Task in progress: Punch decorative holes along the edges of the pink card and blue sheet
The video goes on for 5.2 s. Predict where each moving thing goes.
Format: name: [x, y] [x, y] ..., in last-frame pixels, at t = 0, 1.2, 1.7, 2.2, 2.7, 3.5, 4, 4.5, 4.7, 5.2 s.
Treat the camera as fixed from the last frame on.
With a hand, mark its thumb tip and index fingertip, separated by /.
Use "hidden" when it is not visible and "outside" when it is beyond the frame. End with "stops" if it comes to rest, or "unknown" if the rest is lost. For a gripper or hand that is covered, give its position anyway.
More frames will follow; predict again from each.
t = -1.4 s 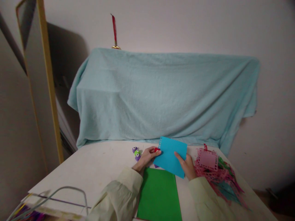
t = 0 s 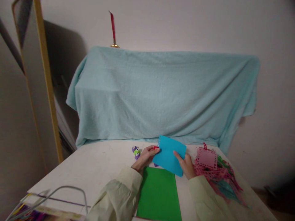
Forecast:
left hand: [159, 150]/[160, 149] [154, 145]/[157, 145] [153, 144]/[156, 145] [155, 145]/[157, 145] [157, 147]/[159, 146] [157, 147]/[159, 146] [159, 149]/[160, 147] [161, 153]/[161, 151] stops

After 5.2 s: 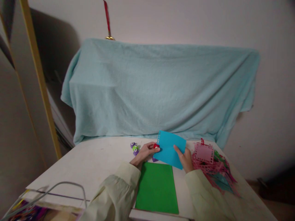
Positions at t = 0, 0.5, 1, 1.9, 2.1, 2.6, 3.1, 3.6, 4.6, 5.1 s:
blue paper sheet: [170, 150] [169, 151] [168, 148] [167, 146] [168, 145] [169, 145] [169, 144] stops
small red craft punch: [156, 147] [156, 148] [154, 146] [154, 144] [155, 145] [154, 143] [153, 144] [152, 146] [147, 148] [150, 148]
left hand: [159, 150]/[159, 146] [160, 151]/[158, 147] [158, 147]/[156, 146] [157, 146]/[156, 143] [158, 147]/[157, 143] [156, 144]/[157, 141] [156, 144]/[157, 142] [155, 143]/[157, 144] [151, 142]/[151, 142] [155, 143]/[157, 142]
right hand: [176, 146]/[175, 145] [174, 147]/[173, 146] [174, 148]/[172, 147] [173, 149]/[172, 153] [173, 148]/[172, 151] [174, 148]/[172, 149] [174, 147]/[173, 149] [174, 147]/[174, 150] [177, 146]/[175, 147] [175, 147]/[174, 147]

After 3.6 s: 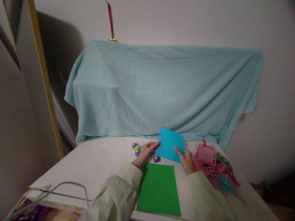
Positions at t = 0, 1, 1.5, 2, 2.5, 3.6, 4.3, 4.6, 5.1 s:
blue paper sheet: [171, 145] [173, 144] [172, 144] [169, 156] [173, 167] [176, 169] [172, 165] [172, 166] [173, 163]
small red craft punch: [154, 147] [149, 148] [151, 149] [151, 147] [158, 154] stops
left hand: [157, 144]/[158, 145] [153, 143]/[153, 143] [157, 144]/[159, 143] [160, 146]/[160, 146] [166, 155]/[168, 155] stops
right hand: [176, 148]/[175, 151] [179, 147]/[177, 148] [177, 148]/[176, 148] [177, 147]/[184, 139] [169, 154]/[169, 159] stops

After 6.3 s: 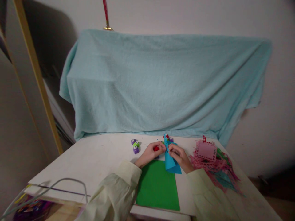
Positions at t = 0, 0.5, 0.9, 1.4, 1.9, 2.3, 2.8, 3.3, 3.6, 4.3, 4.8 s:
left hand: [166, 149]/[167, 150] [167, 150]/[166, 148] [166, 150]/[166, 147] [166, 151]/[166, 147] [166, 152]/[166, 151] [166, 153]/[167, 153] [165, 154]/[167, 154] [167, 155]/[167, 155] [166, 156]/[167, 156] [159, 141]/[159, 149] [164, 146]/[158, 154]
right hand: [170, 152]/[170, 154] [169, 153]/[170, 155] [169, 153]/[170, 155] [169, 153]/[170, 155] [170, 153]/[170, 155] [169, 152]/[169, 155] [168, 153]/[169, 156] [168, 154]/[169, 157] [168, 154]/[169, 158] [171, 151]/[172, 154] [171, 150]/[167, 148]

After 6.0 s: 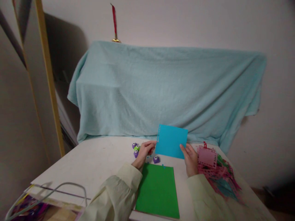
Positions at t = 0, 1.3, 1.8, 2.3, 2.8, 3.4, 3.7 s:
small red craft punch: [151, 150] [151, 148] [148, 145] [148, 145] [149, 146] stops

